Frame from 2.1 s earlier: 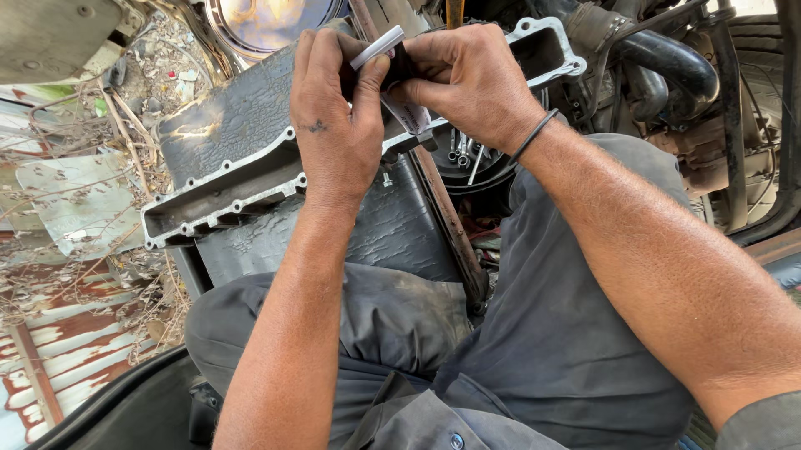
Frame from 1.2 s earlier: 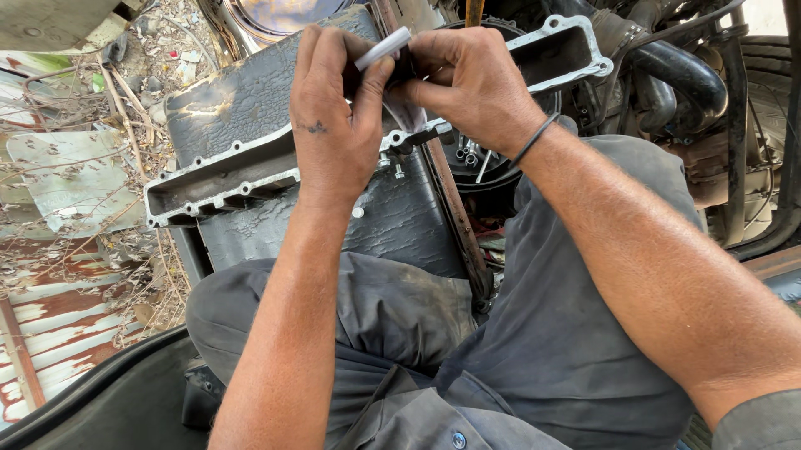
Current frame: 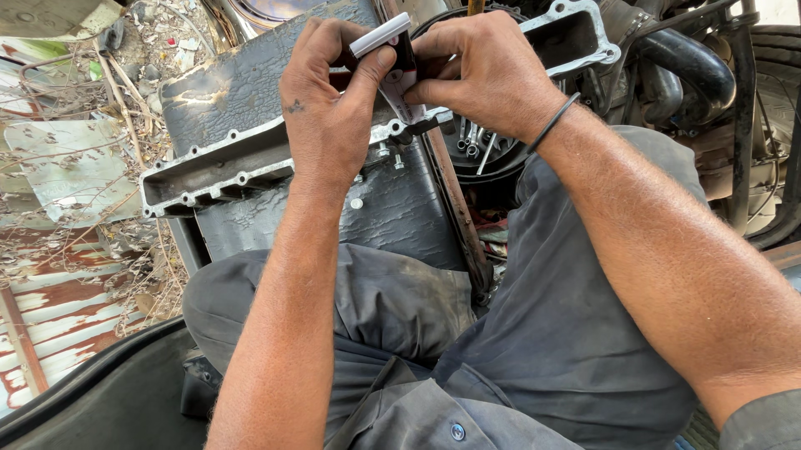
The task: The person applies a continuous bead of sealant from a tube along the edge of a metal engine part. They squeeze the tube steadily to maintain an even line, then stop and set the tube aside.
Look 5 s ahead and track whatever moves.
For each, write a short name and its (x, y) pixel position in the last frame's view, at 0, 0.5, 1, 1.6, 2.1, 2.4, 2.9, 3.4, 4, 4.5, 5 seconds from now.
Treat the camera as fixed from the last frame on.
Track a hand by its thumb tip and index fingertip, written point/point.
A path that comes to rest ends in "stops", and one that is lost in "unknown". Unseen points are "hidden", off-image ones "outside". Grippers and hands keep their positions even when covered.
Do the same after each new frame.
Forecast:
black and white sealant tube: (397, 69) (391, 72) (377, 84) (360, 88) (355, 90) (370, 84) (379, 79) (363, 91) (346, 100) (340, 107) (319, 99)
left hand: (389, 48)/(380, 58) (383, 52)/(374, 60) (365, 60)/(355, 71) (346, 67)/(331, 79) (344, 66)/(330, 80) (363, 58)/(345, 71) (374, 53)/(360, 65) (354, 65)/(333, 80) (334, 73)/(321, 85) (342, 102)/(319, 89) (322, 112)/(296, 93)
right hand: (412, 93)/(404, 56) (408, 92)/(398, 58) (395, 97)/(389, 70) (376, 100)/(366, 72) (369, 98)/(361, 76) (380, 92)/(374, 71) (391, 87)/(384, 68) (379, 101)/(369, 78) (356, 108)/(354, 90) (350, 118)/(350, 98) (331, 114)/(327, 72)

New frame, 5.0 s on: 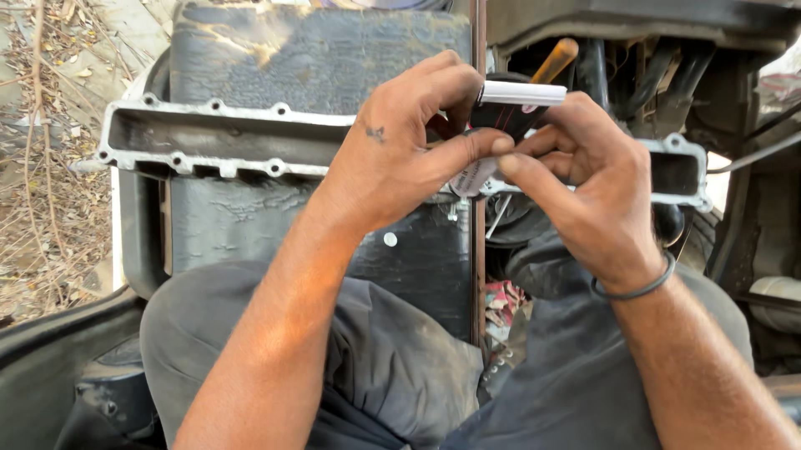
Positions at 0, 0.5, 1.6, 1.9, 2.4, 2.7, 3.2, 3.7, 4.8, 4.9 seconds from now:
black and white sealant tube: (498, 131) (485, 127) (492, 131) (479, 133) (461, 141) (435, 144) (458, 142) (462, 149) (389, 144) (379, 148)
left hand: (501, 148)/(476, 113) (493, 149)/(465, 112) (498, 148)/(494, 121) (491, 150)/(486, 124) (474, 154)/(470, 125) (447, 156)/(434, 128) (469, 155)/(458, 127) (479, 163)/(470, 128) (406, 155)/(395, 120) (403, 158)/(390, 127)
right hand: (503, 153)/(516, 108) (511, 115)/(515, 95) (523, 112)/(527, 101) (512, 114)/(512, 105) (484, 112)/(479, 102) (455, 117)/(453, 108) (483, 120)/(476, 112) (491, 128)/(486, 112) (409, 120)/(406, 102) (389, 122)/(393, 109)

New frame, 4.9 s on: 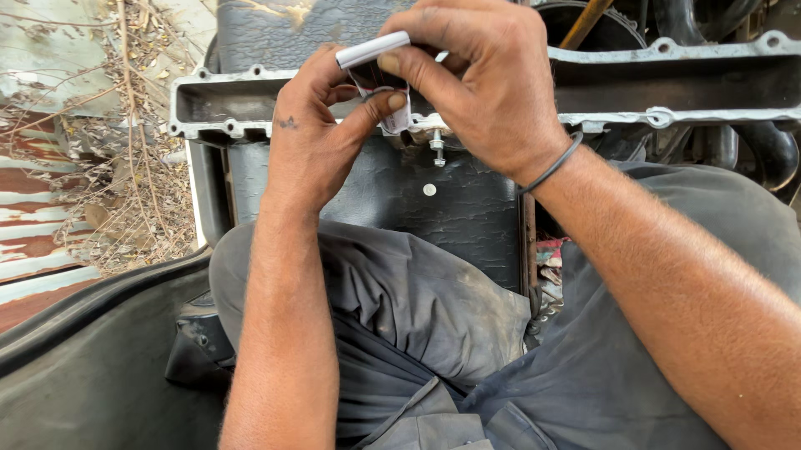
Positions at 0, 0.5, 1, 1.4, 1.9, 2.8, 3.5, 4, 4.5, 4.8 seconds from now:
black and white sealant tube: (382, 85) (353, 88) (345, 85) (332, 86) (327, 79) (298, 71) (281, 67) (273, 61) (266, 84) (264, 74)
left hand: (411, 95)/(395, 63) (345, 70)/(337, 55) (329, 46)/(323, 46) (312, 44)/(309, 43) (304, 43)/(294, 42) (264, 35)/(271, 33) (247, 28)/(256, 30) (228, 32)/(239, 24) (162, 8)/(238, 57) (163, 1)/(229, 46)
right hand: (384, 52)/(387, 36) (374, 99)/(371, 63) (360, 115)/(353, 84) (350, 109)/(348, 77) (348, 106)/(357, 87) (310, 89)/(315, 73) (285, 87)/(288, 70) (287, 81)/(290, 65) (291, 105)/(285, 83) (289, 99)/(280, 80)

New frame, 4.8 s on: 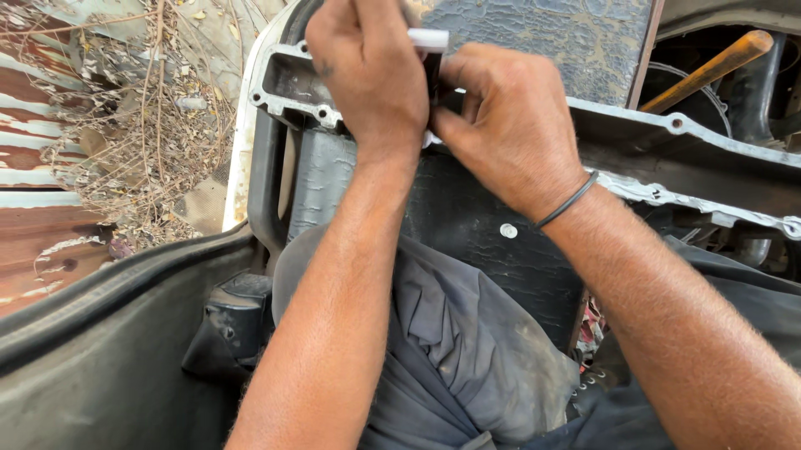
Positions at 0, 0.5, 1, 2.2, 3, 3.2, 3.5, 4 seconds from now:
black and white sealant tube: (431, 77) (409, 80) (418, 82) (384, 76) (354, 66) (352, 63) (340, 56) (327, 56)
left hand: outside/(403, 34) outside/(369, 44) outside/(367, 48) outside/(342, 41) outside/(307, 12) outside/(302, 11) outside outside
right hand: (440, 110)/(441, 88) (559, 209)/(556, 167) (597, 302)/(594, 269) (573, 295)/(574, 273) (566, 300)/(565, 274) stops

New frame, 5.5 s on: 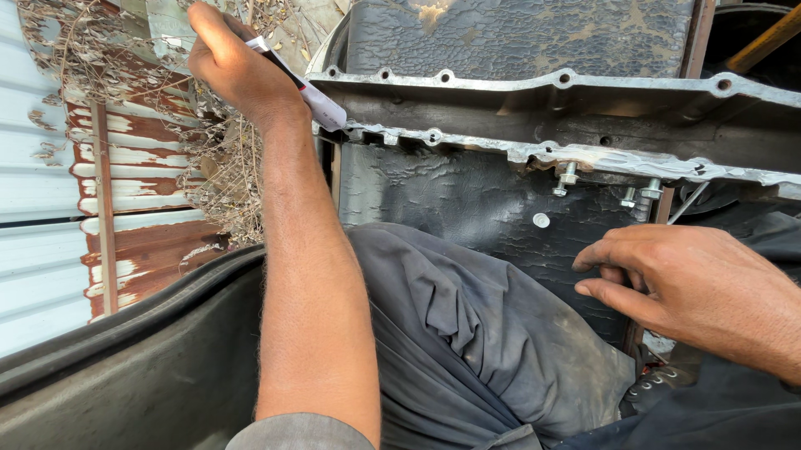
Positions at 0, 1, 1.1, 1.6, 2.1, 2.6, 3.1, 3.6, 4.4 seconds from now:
black and white sealant tube: (298, 82) (280, 86) (280, 85) (276, 87) (272, 85) (259, 84) (259, 76) (257, 66) (258, 52)
left hand: (197, 12)/(247, 51) (171, 23)/(222, 53) (175, 26)/(222, 57) (171, 29)/(212, 54) (161, 30)/(203, 50) (148, 31)/(195, 56) (141, 24)/(186, 33) (154, 15)/(191, 37) outside
right hand: (587, 292)/(598, 270) (584, 301)/(601, 289) (584, 301)/(601, 289) (588, 305)/(599, 290) (590, 307)/(602, 298) (593, 310)/(602, 299) (594, 315)/(598, 302) (597, 329)/(596, 319) (599, 363)/(595, 341)

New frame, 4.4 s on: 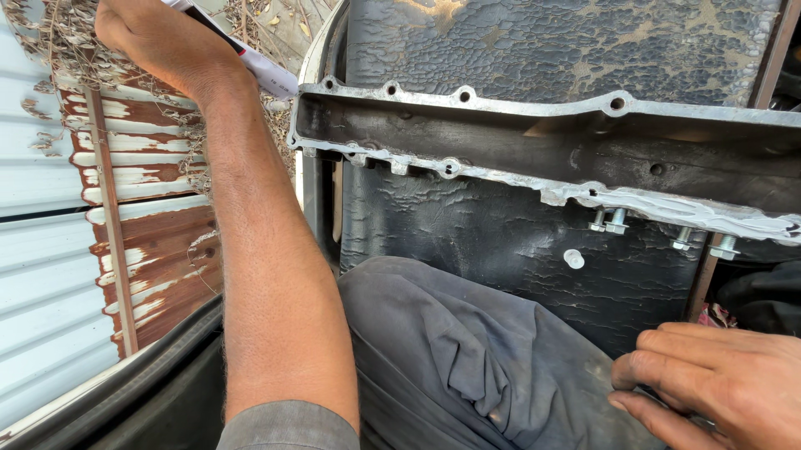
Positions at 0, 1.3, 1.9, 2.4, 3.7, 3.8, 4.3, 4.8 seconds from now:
black and white sealant tube: (240, 49) (193, 39) (169, 49) outside (215, 10) (229, 6) (236, 2) (244, 0)
left hand: outside outside/(87, 11) outside/(121, 10) outside outside outside stops
right hand: (628, 409)/(623, 382) (605, 350)/(602, 328) (192, 75)/(136, 17) outside (228, 23)/(227, 3) (242, 33)/(238, 15) (269, 66)/(266, 42) (280, 61)/(273, 33)

